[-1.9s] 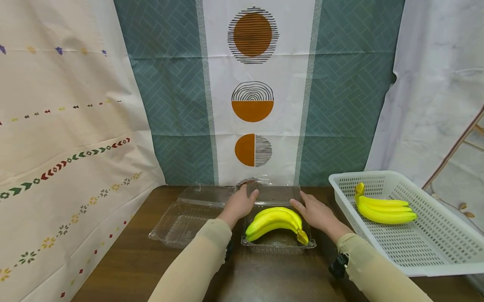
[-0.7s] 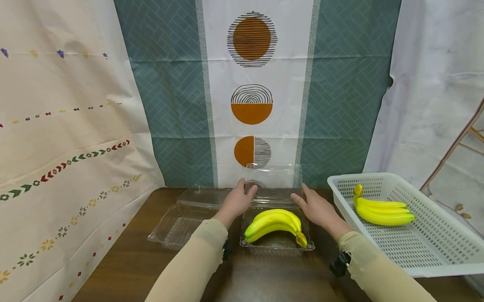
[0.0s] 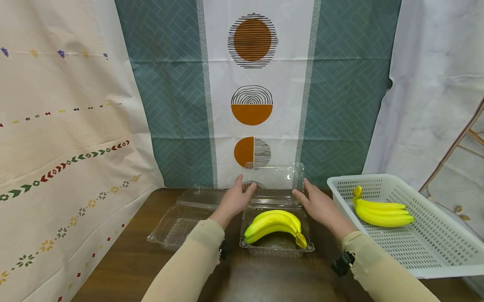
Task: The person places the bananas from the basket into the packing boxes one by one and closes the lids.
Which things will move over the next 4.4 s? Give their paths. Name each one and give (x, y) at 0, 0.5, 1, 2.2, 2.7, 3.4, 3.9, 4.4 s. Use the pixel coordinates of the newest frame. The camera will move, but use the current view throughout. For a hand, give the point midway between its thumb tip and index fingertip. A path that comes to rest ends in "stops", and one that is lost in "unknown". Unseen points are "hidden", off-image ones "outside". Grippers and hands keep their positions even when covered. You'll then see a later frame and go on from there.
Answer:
clear plastic clamshell box: (276, 216) (275, 216) (275, 218) (276, 221) (276, 222) (275, 225) stops
left hand: (246, 180) (244, 177) (243, 177) (243, 185) (243, 192) (241, 200) (243, 211) (243, 221)

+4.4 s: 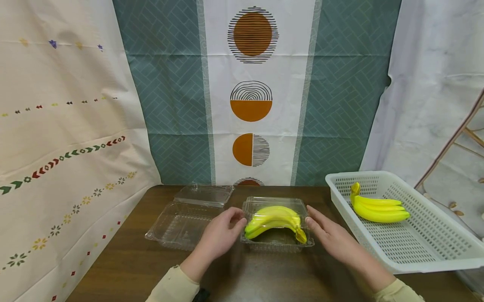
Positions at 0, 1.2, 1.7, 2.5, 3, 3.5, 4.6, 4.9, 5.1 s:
left hand: (243, 219) (244, 229) (243, 230) (243, 230) (241, 232) (242, 238) (241, 243) stops
right hand: (304, 213) (302, 221) (304, 226) (306, 228) (308, 232) (307, 244) stops

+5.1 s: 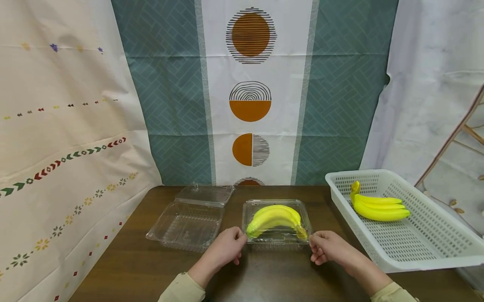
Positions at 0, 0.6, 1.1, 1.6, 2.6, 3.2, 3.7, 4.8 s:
clear plastic clamshell box: (276, 223) (276, 223) (276, 222) (276, 223) (276, 223) (276, 223) (277, 222) (283, 215)
yellow banana bunch: (276, 216) (276, 216) (276, 216) (276, 216) (276, 216) (276, 216) (277, 216) (284, 209)
left hand: (241, 243) (241, 242) (241, 240) (241, 226) (247, 225) (257, 232) (259, 237) (267, 229)
right hand: (309, 245) (309, 245) (309, 245) (306, 237) (303, 227) (295, 233) (293, 237) (297, 227)

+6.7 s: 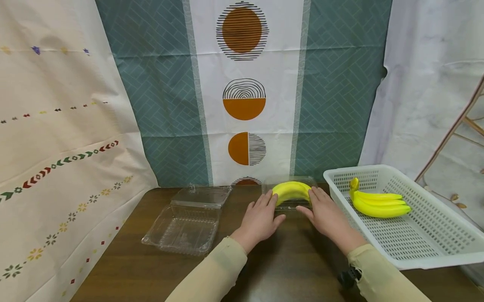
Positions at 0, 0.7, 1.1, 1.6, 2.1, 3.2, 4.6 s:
left hand: (279, 206) (279, 200) (279, 198) (280, 197) (280, 197) (269, 196) (233, 198)
right hand: (302, 200) (301, 194) (302, 192) (301, 192) (302, 192) (294, 196) (265, 213)

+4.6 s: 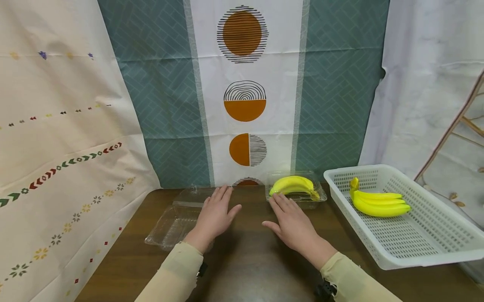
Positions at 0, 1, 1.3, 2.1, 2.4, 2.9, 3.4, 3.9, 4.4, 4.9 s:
clear plastic clamshell box: (185, 218) (185, 218) (185, 218) (185, 218) (185, 218) (193, 221) (194, 221) (197, 221) (203, 220) (211, 220)
left hand: (234, 198) (207, 201) unknown
right hand: (265, 212) (236, 226) (231, 228) (214, 241) (209, 246) (204, 250) (205, 251) (211, 249) (218, 247) (229, 243)

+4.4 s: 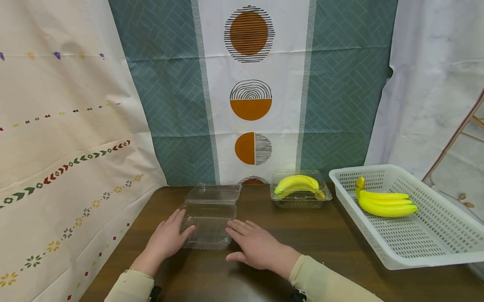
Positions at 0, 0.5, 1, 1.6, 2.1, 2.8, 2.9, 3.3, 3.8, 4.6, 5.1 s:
clear plastic clamshell box: (209, 216) (217, 217) (223, 217) (229, 218) (235, 217) stops
left hand: (187, 220) (195, 222) (201, 225) (209, 228) stops
right hand: (224, 244) (234, 240) (243, 237) (250, 235) (256, 235) unknown

